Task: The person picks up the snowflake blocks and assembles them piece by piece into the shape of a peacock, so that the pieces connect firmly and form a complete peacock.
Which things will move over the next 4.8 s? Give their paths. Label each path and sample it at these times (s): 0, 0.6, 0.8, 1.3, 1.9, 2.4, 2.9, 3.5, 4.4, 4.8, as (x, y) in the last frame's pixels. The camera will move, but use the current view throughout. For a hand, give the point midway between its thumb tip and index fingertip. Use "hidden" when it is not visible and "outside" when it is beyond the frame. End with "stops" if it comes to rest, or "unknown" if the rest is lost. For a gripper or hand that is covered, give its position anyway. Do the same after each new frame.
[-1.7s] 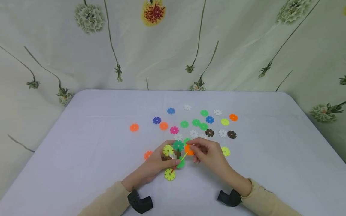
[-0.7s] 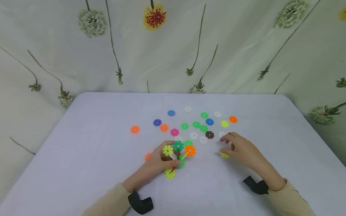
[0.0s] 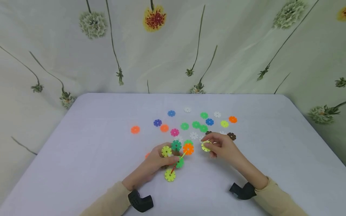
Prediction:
multicolored snowflake block assembly: (175, 160) (176, 175) (176, 176) (176, 179) (173, 181) (172, 181) stops
orange snowflake block: (188, 149) (184, 157) (184, 159) (184, 161) stops
yellow snowflake block: (206, 146) (192, 147) (192, 148) (190, 156) (186, 159) (185, 160) (188, 153) (186, 156) (190, 156) (189, 157)
brown snowflake block: (209, 133) (209, 133) (209, 133) (209, 133) (209, 133) (209, 133) (209, 133) (209, 133) (189, 149) (186, 152)
right hand: (196, 145) (184, 145) (184, 147) (184, 154) (182, 157) (181, 157) (182, 156) (180, 159) (182, 145) (179, 148)

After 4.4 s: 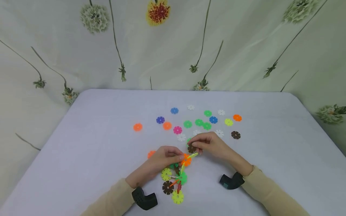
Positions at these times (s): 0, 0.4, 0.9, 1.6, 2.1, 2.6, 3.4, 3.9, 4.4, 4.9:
multicolored snowflake block assembly: (176, 178) (174, 177) (173, 179) (181, 166) (182, 168) (184, 168) (185, 171) (185, 171) (183, 175) (181, 176)
orange snowflake block: (186, 160) (185, 161) (184, 163) (193, 152) (196, 155) (201, 160) (202, 166) (202, 165) (202, 172) (199, 175)
yellow snowflake block: (193, 155) (192, 157) (192, 159) (202, 150) (204, 156) (210, 163) (210, 169) (211, 168) (210, 176) (206, 180)
brown snowflake block: (192, 148) (189, 151) (187, 154) (197, 146) (202, 149) (209, 157) (210, 162) (210, 161) (209, 168) (208, 173)
brown snowflake block: (236, 135) (236, 135) (236, 135) (236, 135) (236, 135) (230, 139) (198, 151) (197, 150) (197, 156) (196, 159)
left hand: (178, 158) (177, 158) (177, 159) (170, 150) (173, 151) (179, 151) (182, 155) (182, 155) (182, 159) (182, 160)
right hand: (185, 144) (182, 147) (181, 151) (192, 144) unknown

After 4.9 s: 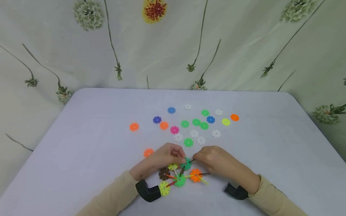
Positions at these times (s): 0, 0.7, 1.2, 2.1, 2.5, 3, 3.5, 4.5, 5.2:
multicolored snowflake block assembly: (178, 176) (177, 175) (177, 175) (178, 174) (177, 174) (177, 173) (176, 172) (174, 169) (174, 170)
orange snowflake block: (196, 175) (193, 173) (193, 170) (194, 169) (192, 171) (193, 168) (192, 168) (190, 170) (189, 169)
yellow snowflake block: (203, 181) (202, 178) (203, 173) (203, 171) (202, 175) (202, 172) (201, 171) (199, 173) (198, 172)
brown snowflake block: (205, 174) (202, 171) (201, 166) (201, 165) (200, 168) (201, 164) (199, 164) stops
right hand: (191, 159) (187, 161) (186, 158) (185, 158) (183, 158) (198, 154) (191, 166) (196, 166) (201, 136)

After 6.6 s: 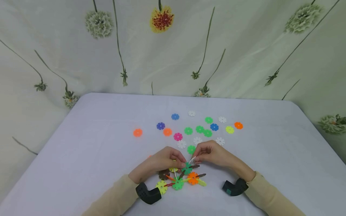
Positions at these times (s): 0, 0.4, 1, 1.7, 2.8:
orange snowflake block: (193, 178) (191, 181) (189, 184) (191, 179) (192, 184)
yellow snowflake block: (202, 183) (199, 187) (197, 190) (199, 186) (200, 191)
brown snowflake block: (202, 175) (200, 179) (198, 182) (200, 178) (201, 183)
right hand: (188, 159) (186, 162) (185, 165) (187, 162) (210, 141)

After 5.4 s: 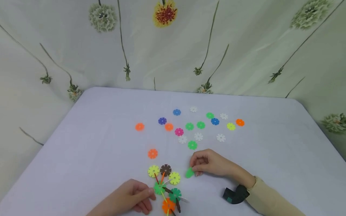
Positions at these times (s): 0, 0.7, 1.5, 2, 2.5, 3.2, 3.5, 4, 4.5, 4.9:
multicolored snowflake block assembly: (164, 187) (180, 165) (184, 170) (183, 167) (179, 164) (180, 165) (181, 163) (185, 158) (184, 159) (184, 161)
orange snowflake block: (169, 206) (179, 183) (180, 182) (183, 182) stops
yellow snowflake block: hidden (175, 191) (175, 191) (180, 192) stops
brown snowflake block: (174, 213) (181, 194) (182, 194) (188, 192) stops
brown snowflake block: (178, 206) (190, 184) (191, 183) (193, 180) (193, 179) (192, 180) (191, 178) (193, 172) (191, 171) (189, 175)
white snowflake block: (184, 200) (196, 180) (198, 180) (198, 175) (198, 174) (196, 175) (195, 172) (198, 165) (197, 165) (194, 171)
green snowflake block: (190, 173) (195, 163) (198, 169) (198, 167) (197, 167) (196, 168) (196, 164) (196, 158) (196, 157) (193, 162)
left hand: (150, 191) (165, 152) (179, 171) (180, 168) unknown
right hand: (186, 169) (192, 161) (194, 168) (194, 168) (193, 167) (192, 167) (192, 164) (191, 157) (190, 158) (188, 163)

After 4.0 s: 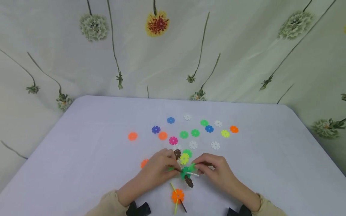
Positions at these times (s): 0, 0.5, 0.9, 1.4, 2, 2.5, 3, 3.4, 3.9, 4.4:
multicolored snowflake block assembly: (180, 167) (179, 168) (179, 171) (179, 170) (177, 165) (180, 163) (173, 150) (172, 150) (176, 152) (176, 152)
orange snowflake block: (178, 196) (178, 196) (178, 196) (178, 196) (178, 196) (179, 195) (180, 196) (185, 174) (192, 166) (190, 164)
yellow snowflake block: (176, 208) (176, 208) (176, 208) (176, 208) (176, 208) (183, 203) (185, 200) (193, 179) (201, 168) (199, 165)
brown snowflake block: (183, 206) (183, 206) (183, 206) (183, 206) (183, 206) (188, 200) (190, 198) (194, 188) (199, 177) (204, 167)
brown snowflake block: (189, 181) (186, 181) (184, 185) (186, 181) (190, 178) (193, 175) (194, 160) (195, 154) (198, 161) (197, 158)
green snowflake block: (191, 167) (191, 167) (188, 172) (189, 168) (195, 166) (197, 166) (192, 147) (190, 142) (195, 147) (194, 146)
left hand: (174, 173) (179, 174) (179, 180) (178, 175) (158, 164) (167, 170) (165, 160) (166, 159) (170, 160) (171, 160)
right hand: (186, 167) (185, 167) (183, 172) (184, 167) (184, 182) (177, 197) (170, 197) (175, 176) (180, 169) (179, 164)

